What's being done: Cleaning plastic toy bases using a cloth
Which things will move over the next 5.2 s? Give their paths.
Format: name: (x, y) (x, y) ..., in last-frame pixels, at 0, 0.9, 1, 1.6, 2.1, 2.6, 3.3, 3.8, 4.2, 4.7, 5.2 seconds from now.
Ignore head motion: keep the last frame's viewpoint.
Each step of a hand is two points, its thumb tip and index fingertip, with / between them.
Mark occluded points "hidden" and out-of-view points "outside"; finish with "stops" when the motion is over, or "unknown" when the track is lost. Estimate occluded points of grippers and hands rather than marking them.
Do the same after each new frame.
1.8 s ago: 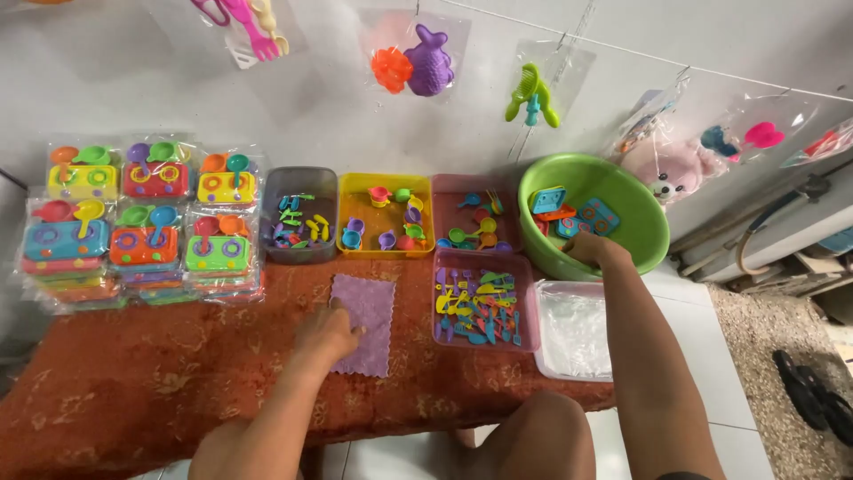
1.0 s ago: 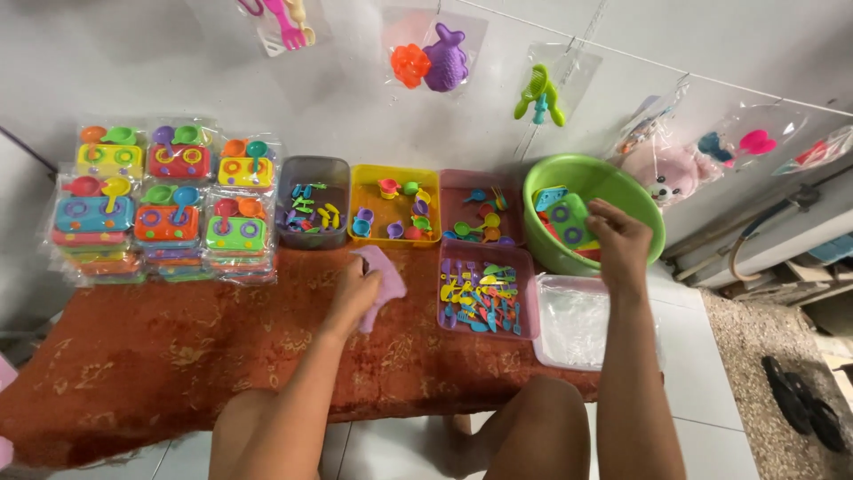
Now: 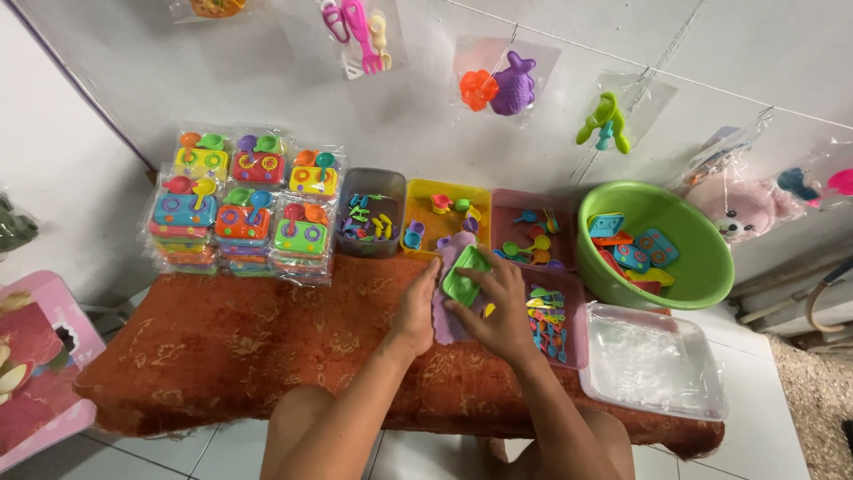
purple cleaning cloth: (449, 283) (449, 279) (448, 282) (448, 307) (449, 284) (451, 277) (499, 278) (472, 259) (467, 256) (465, 266) (470, 277)
green toy stove base: (467, 276) (479, 276) (471, 280) (471, 282) (481, 279) (459, 285) (481, 295) (449, 264) (446, 260) (454, 279) (450, 270)
left hand: (442, 252)/(459, 256) (445, 263)/(457, 272) (444, 261)/(458, 270) (445, 259)/(465, 266) (438, 255)/(461, 268) (455, 274)/(455, 272) (486, 321)/(491, 274) (441, 261)/(455, 253) (435, 262)/(452, 263) (459, 269)/(465, 258) (469, 284)/(453, 250)
right hand: (443, 306)/(455, 272) (465, 281)/(475, 258) (456, 286)/(462, 263) (459, 291)/(462, 265) (465, 286)/(487, 253) (438, 307)/(478, 249) (485, 286)/(494, 286) (463, 305)/(457, 273) (429, 319)/(459, 257) (428, 315)/(458, 256) (446, 321)/(468, 267)

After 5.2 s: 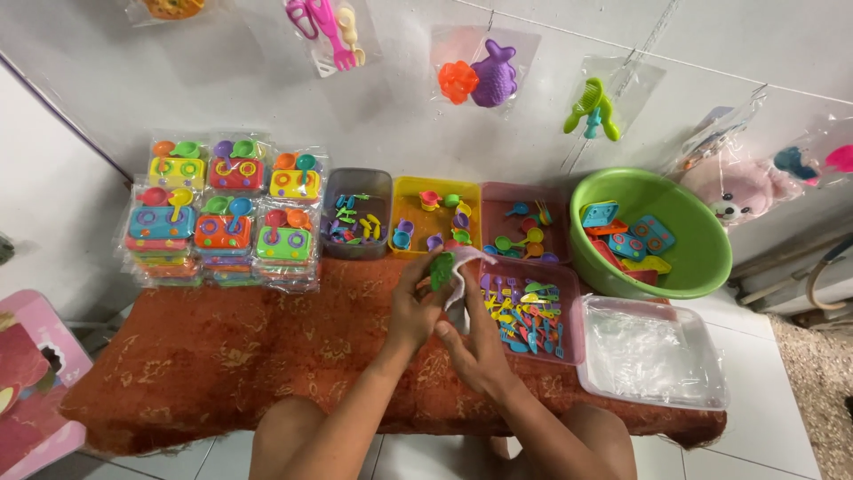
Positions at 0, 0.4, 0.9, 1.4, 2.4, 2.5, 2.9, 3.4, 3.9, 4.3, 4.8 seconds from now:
purple cleaning cloth: (461, 277) (454, 284) (473, 269) (455, 274) (443, 289) (443, 291) (439, 290) (443, 286) (440, 278) (436, 275) (444, 277)
green toy stove base: (441, 271) (450, 274) (462, 279) (441, 283) (438, 284) (438, 285) (425, 287) (432, 289) (422, 275) (412, 270) (427, 274)
left hand: (462, 284)/(444, 249) (463, 305)/(453, 249) (472, 298)/(462, 253) (434, 278)/(457, 277) (444, 266)/(448, 260) (438, 264)/(445, 266) (411, 266)/(432, 263) (435, 266)/(448, 263) (415, 251)/(429, 260) (392, 256)/(413, 251) (420, 261)/(435, 256)
right hand: (438, 324)/(459, 267) (442, 318)/(450, 270) (486, 283)/(455, 280) (443, 322)/(455, 260) (419, 321)/(445, 262) (421, 322)/(441, 272) (421, 322)/(439, 288) (426, 315)/(441, 272) (422, 315)/(438, 267) (421, 318)/(443, 275) (422, 312)/(443, 267)

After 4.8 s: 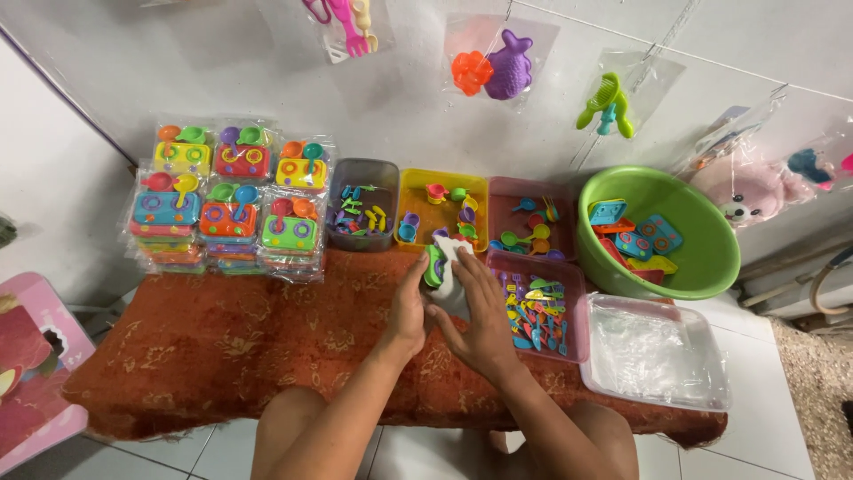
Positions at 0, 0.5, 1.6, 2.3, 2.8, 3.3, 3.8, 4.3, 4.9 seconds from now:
purple cleaning cloth: (452, 271) (450, 263) (458, 277) (455, 273) (482, 279) (473, 285) (467, 253) (455, 278) (439, 267)
green toy stove base: (435, 267) hidden (437, 276) (442, 275) (450, 267) (442, 268) (455, 277) (442, 279) (419, 287)
left hand: (428, 254)/(443, 249) (439, 267)/(456, 267) (452, 263)/(452, 256) (431, 265)/(421, 255) (446, 278)/(429, 242) (455, 277)/(436, 267) (460, 282)/(465, 285) (433, 269)/(431, 242) (392, 249)/(435, 260)
right hand: (428, 305)/(451, 260) (437, 300)/(442, 262) (451, 301)/(464, 253) (439, 310)/(453, 260) (479, 274)/(483, 270) (471, 285)/(474, 268) (461, 284)/(467, 261) (456, 294)/(445, 270) (439, 302)/(431, 266)

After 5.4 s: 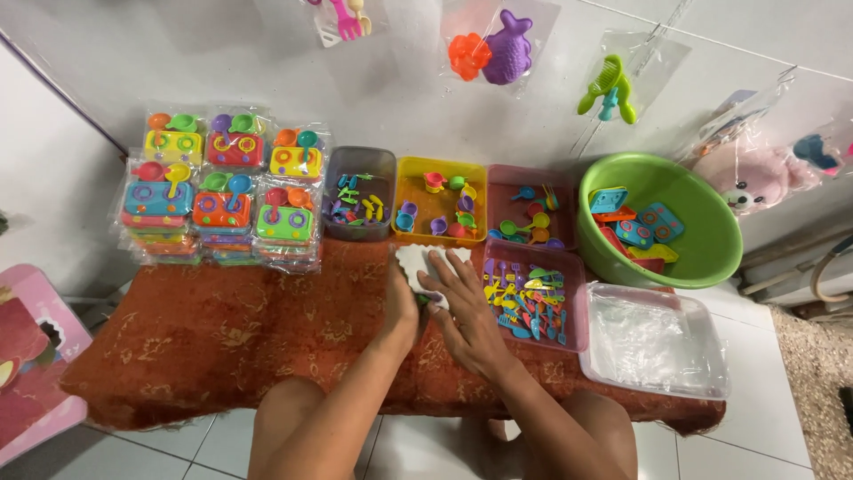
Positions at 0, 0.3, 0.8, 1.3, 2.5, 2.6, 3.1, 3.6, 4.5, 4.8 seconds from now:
purple cleaning cloth: (425, 268) (419, 272) (432, 273) (447, 275) (464, 281) (475, 281) (479, 269) (463, 263) (482, 278) (459, 267)
green toy stove base: (422, 296) (416, 257) (422, 282) (422, 274) (447, 273) (454, 276) (457, 282) (454, 277) (452, 272) (445, 274)
left hand: (385, 239)/(416, 240) (370, 237)/(425, 237) (388, 241)/(426, 251) (374, 247)/(415, 247) (426, 246)/(452, 274) (439, 250)/(466, 280) (452, 249)/(474, 266) (449, 251)/(464, 259) (430, 243)/(451, 254) (432, 240)/(450, 250)
right hand: (431, 302)/(415, 275) (431, 307)/(412, 284) (438, 296)/(420, 263) (447, 286)/(441, 252) (470, 284)/(457, 258) (472, 271)/(470, 253) (477, 272)/(476, 258) (465, 279)/(457, 254) (498, 257)/(479, 256) (457, 277)/(446, 258)

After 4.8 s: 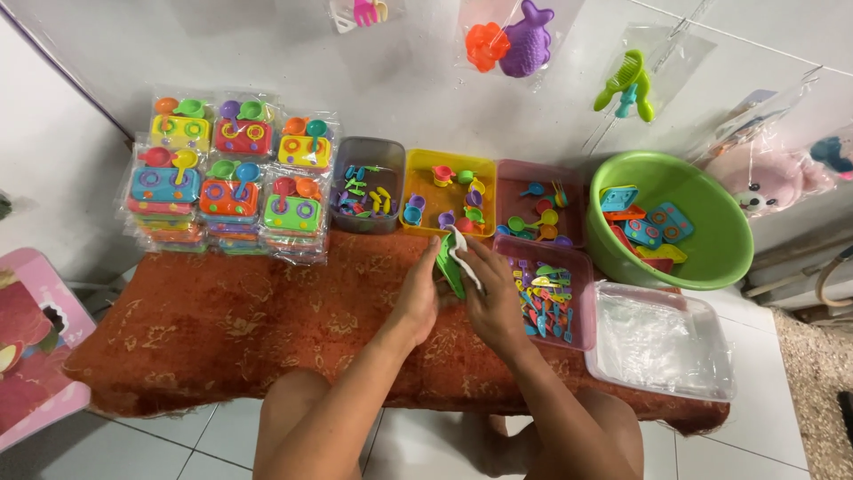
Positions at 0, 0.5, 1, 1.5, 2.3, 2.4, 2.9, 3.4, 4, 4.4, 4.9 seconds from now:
purple cleaning cloth: (465, 260) (481, 257) (473, 264) (456, 261) (457, 278) (450, 267) (476, 286) (468, 261) (479, 266) (469, 304) (476, 304)
green toy stove base: (450, 267) (451, 261) (450, 263) (433, 262) (430, 259) (435, 255) (429, 250) (441, 261) (456, 265) (457, 265) (465, 273)
left hand: (438, 232)/(456, 243) (427, 233)/(456, 243) (433, 241)/(456, 247) (416, 242)/(439, 235) (413, 246)/(435, 216) (420, 247)/(437, 217) (413, 244)/(427, 213) (421, 251)/(448, 222) (453, 238)/(470, 228) (453, 240)/(470, 232) (465, 252)/(474, 236)
right hand: (463, 271)/(453, 250) (480, 256)/(462, 244) (476, 265)/(457, 255) (458, 278)/(442, 264) (466, 275)/(446, 264) (452, 285)/(428, 271) (512, 253)/(503, 262) (461, 266)/(452, 260) (466, 266)/(470, 252) (469, 262)/(473, 248) (474, 267)/(484, 261)

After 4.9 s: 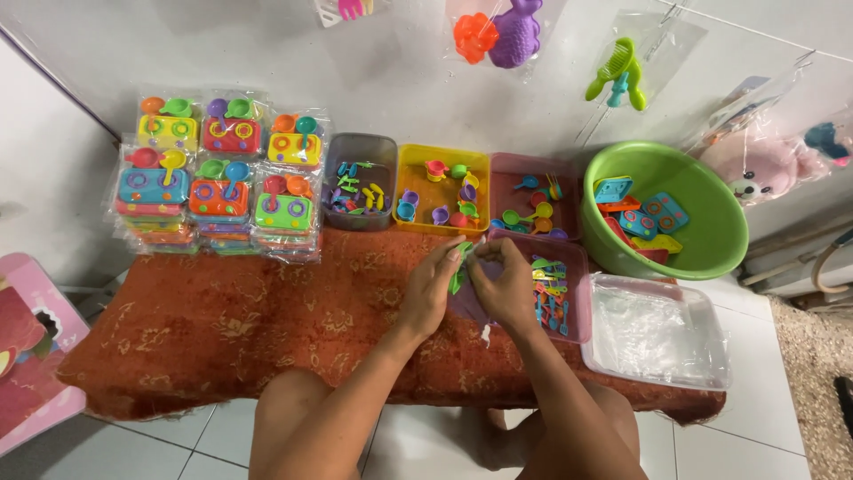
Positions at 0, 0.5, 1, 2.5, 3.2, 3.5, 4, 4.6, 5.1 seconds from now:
purple cleaning cloth: (471, 299) (474, 298) (467, 309) (478, 303) (480, 295) (483, 282) (482, 296) (480, 298) (472, 269)
green toy stove base: (458, 268) (461, 275) (449, 258) (459, 282) (458, 276) (454, 274) (456, 287) (459, 295) (448, 270)
left hand: (457, 248)/(466, 231) (458, 252)/(469, 241) (452, 249)/(462, 261) (456, 245)/(464, 232) (446, 240)/(463, 256) (443, 235)/(464, 265) (457, 253)/(473, 268) (471, 253)/(484, 267) (434, 236)/(460, 250)
right hand: (468, 262)/(478, 255) (468, 263)/(469, 254) (462, 266)/(464, 258) (466, 267)/(468, 255) (473, 260)/(477, 251) (485, 251)/(488, 244) (470, 270)/(469, 260) (469, 266)/(473, 258) (484, 254)/(491, 242)

